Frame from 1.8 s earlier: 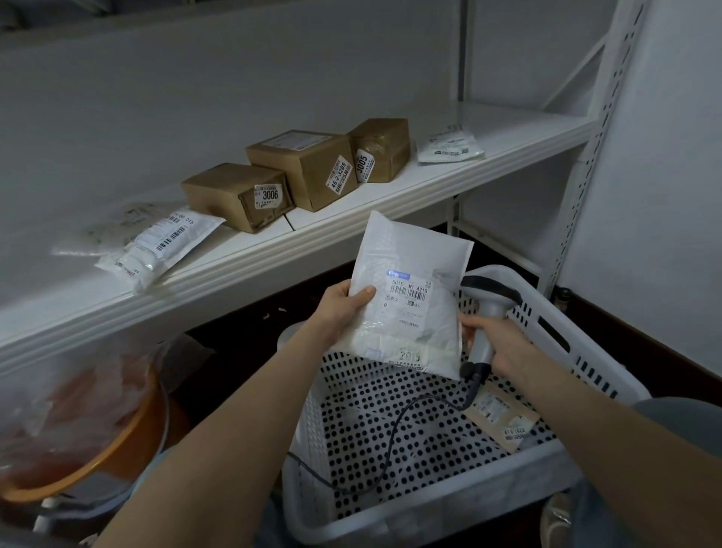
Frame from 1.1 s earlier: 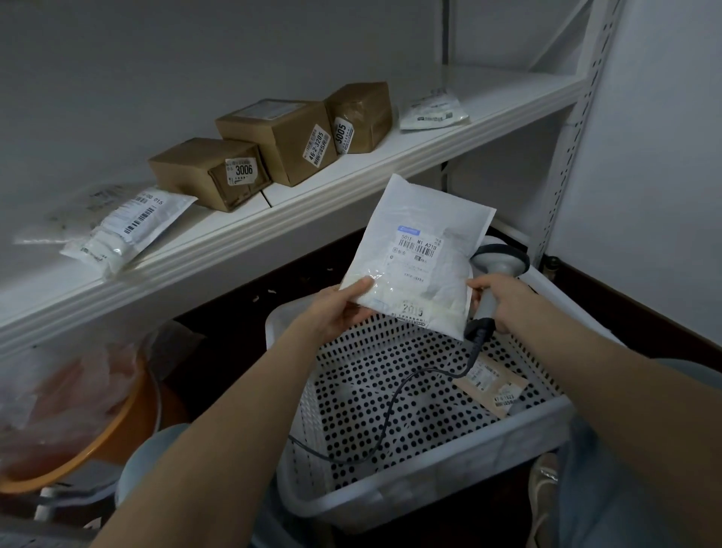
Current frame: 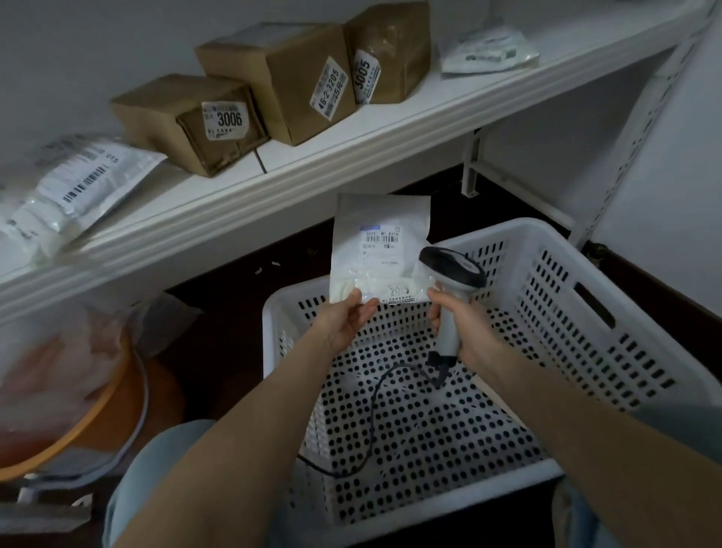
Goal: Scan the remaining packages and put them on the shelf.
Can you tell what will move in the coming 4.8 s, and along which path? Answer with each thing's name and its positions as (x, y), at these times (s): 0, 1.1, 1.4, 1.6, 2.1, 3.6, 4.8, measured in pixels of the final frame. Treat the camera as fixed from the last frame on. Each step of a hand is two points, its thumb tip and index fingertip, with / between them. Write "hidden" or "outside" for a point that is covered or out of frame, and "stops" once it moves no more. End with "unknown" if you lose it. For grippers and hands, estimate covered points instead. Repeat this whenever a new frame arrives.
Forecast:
grey and black corded barcode scanner: (451, 292) (423, 335) (421, 344) (422, 345) (429, 336) (427, 327) (438, 319)
left hand: (361, 295)/(364, 299) (355, 302)/(358, 303) (351, 301)/(356, 299) (352, 300)/(355, 299) (356, 299)/(360, 300) (360, 303)/(364, 297) (355, 295)/(349, 289)
right hand: (424, 294)/(426, 302) (397, 343)/(401, 352) (403, 363)/(401, 361) (406, 364)/(402, 364) (411, 352)/(409, 353) (408, 350)/(412, 355) (415, 334)/(417, 339)

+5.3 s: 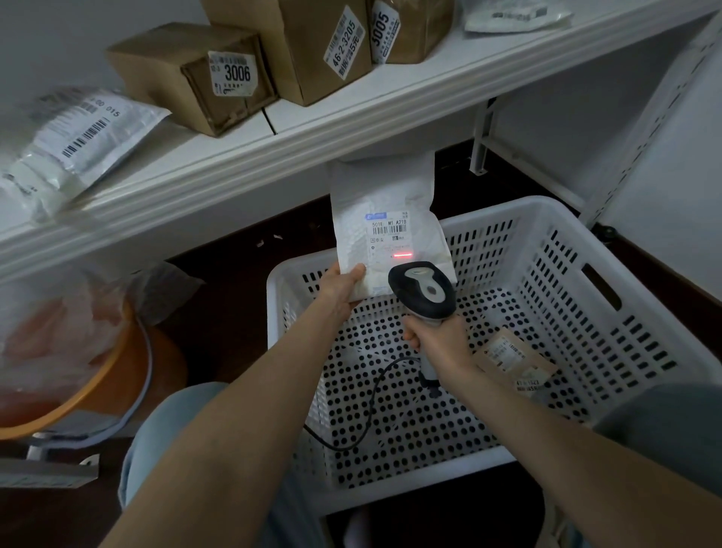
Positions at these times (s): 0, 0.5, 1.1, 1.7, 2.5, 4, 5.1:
white padded mailer with blue logo label: (387, 226) (386, 228) (386, 227) (387, 227) (396, 226) outside hidden
grey and black corded barcode scanner: (424, 306) (420, 309) (420, 310) (419, 298) (427, 297) (447, 118) (554, 349)
left hand: (365, 270)/(359, 264) (365, 271)/(359, 267) (364, 271)/(356, 268) (365, 272)/(359, 266) (371, 273)/(364, 267) outside/(158, 0) (498, 311)/(499, 316)
right hand: (404, 322)/(405, 331) (400, 326)/(401, 333) (402, 328)/(401, 330) (397, 314)/(399, 321) (403, 314)/(405, 321) (408, 133)/(420, 140) (532, 344)/(532, 348)

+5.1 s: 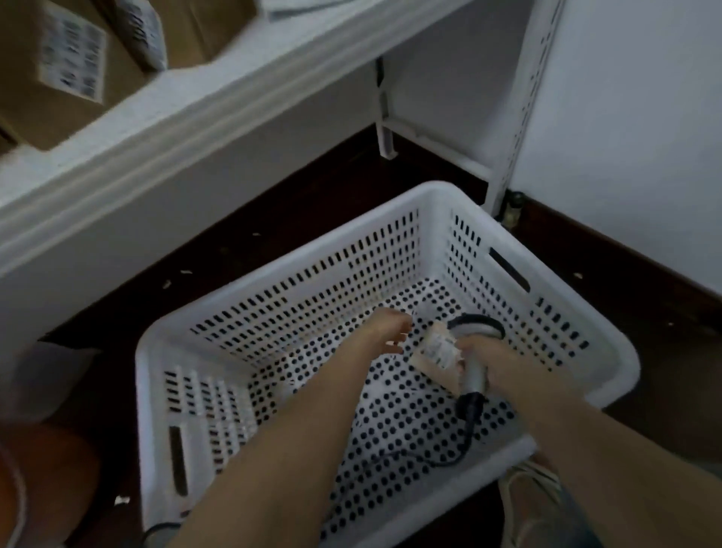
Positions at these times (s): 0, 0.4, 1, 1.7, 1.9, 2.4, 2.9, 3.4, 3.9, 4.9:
grey and black corded barcode scanner: (475, 348) (458, 341) (437, 332) (369, 274) (357, 273) (345, 278) (306, 308) (305, 313) (295, 317) (302, 315)
small peach envelope: (442, 356) (438, 347) (404, 325) (288, 290) (286, 301) (283, 288) (275, 274) stops
left hand: (409, 322)/(412, 327) (435, 348)/(415, 336) (389, 331)/(380, 323) (263, 271)/(256, 272) (249, 282)/(247, 280) (288, 316)/(288, 301) (266, 300)/(264, 294) stops

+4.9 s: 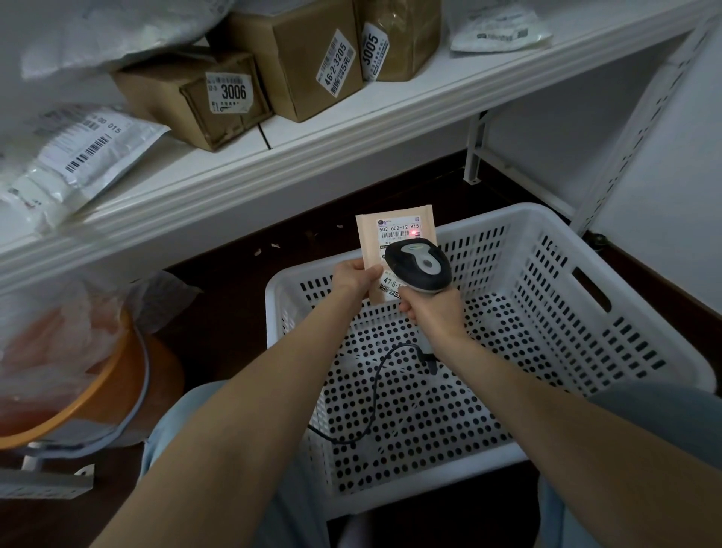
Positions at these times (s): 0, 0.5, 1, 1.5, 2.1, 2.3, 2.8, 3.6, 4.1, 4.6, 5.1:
grey and black corded barcode scanner: (420, 281) (420, 281) (452, 278) (447, 273) (414, 293) (413, 295) (410, 298) (462, 261) (388, 148) (145, 33) (135, 67)
small peach envelope: (396, 249) (395, 249) (395, 243) (389, 229) (371, 221) (370, 221) (367, 220) (410, 231) (312, 93) outside outside
left hand: (380, 270)/(376, 267) (380, 270)/(374, 266) (387, 268)/(385, 261) (384, 266)/(383, 263) (368, 263)/(367, 259) (366, 262)/(365, 258) (365, 264)/(364, 260) (382, 268)/(383, 261) (274, 147)/(278, 145) outside outside
right hand: (402, 294)/(405, 292) (401, 293)/(404, 292) (421, 283)/(426, 282) (423, 279)/(428, 279) (395, 300)/(395, 316) (393, 302)/(394, 313) (392, 307)/(393, 318) (432, 273)/(459, 256) (352, 170)/(380, 144) (125, 93)/(130, 97) (125, 111)/(123, 120)

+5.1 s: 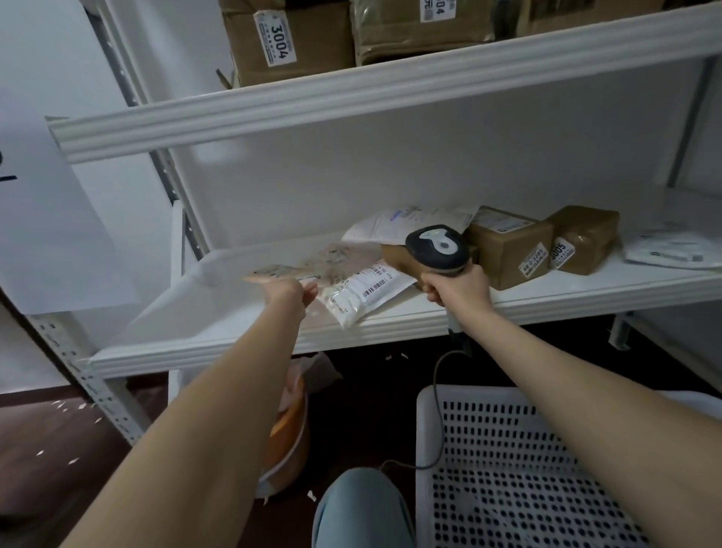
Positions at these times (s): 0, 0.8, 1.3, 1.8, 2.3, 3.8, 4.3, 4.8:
grey and black corded barcode scanner: (440, 263) (514, 294) (625, 365) (658, 414) (601, 402) (251, 283) (221, 291) (218, 288)
small peach envelope: (288, 275) (277, 303) stops
left hand: (281, 294)/(293, 291) (440, 257)/(450, 268) (631, 361)/(616, 399) (687, 463)/(666, 470) (631, 450)/(616, 462) (260, 306)/(241, 304) (220, 303)/(210, 300) (224, 299)/(214, 286)
right hand: (424, 281)/(424, 286) (495, 307)/(498, 312) (617, 360)/(619, 375) (654, 424)/(650, 420) (598, 417)/(590, 408) (251, 299)/(273, 283) (259, 298)/(267, 279) (272, 296)/(276, 272)

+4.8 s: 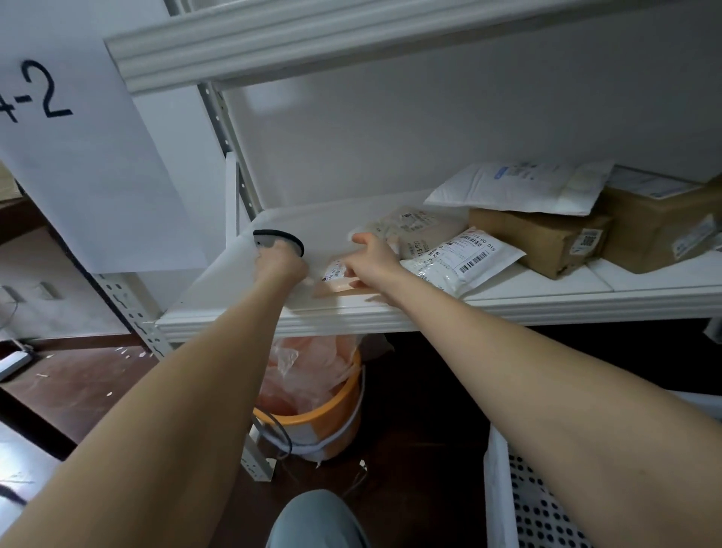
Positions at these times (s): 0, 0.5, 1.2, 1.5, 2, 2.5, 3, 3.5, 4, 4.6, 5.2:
white perforated plastic basket: (609, 497) (609, 497) (609, 497) (609, 497) (609, 497) outside (699, 505) (581, 414) (566, 408) (553, 379) (551, 372)
left hand: (292, 265)/(279, 250) (452, 233)/(460, 221) outside outside outside outside outside (560, 468)/(563, 458) (540, 484)/(560, 438) (536, 446)/(546, 401) (527, 421)/(527, 388)
right hand: (351, 266)/(352, 238) (472, 265)/(484, 215) outside outside outside outside outside (633, 476)/(611, 465) (640, 521)/(603, 444) (605, 460)/(582, 401) (583, 415)/(565, 385)

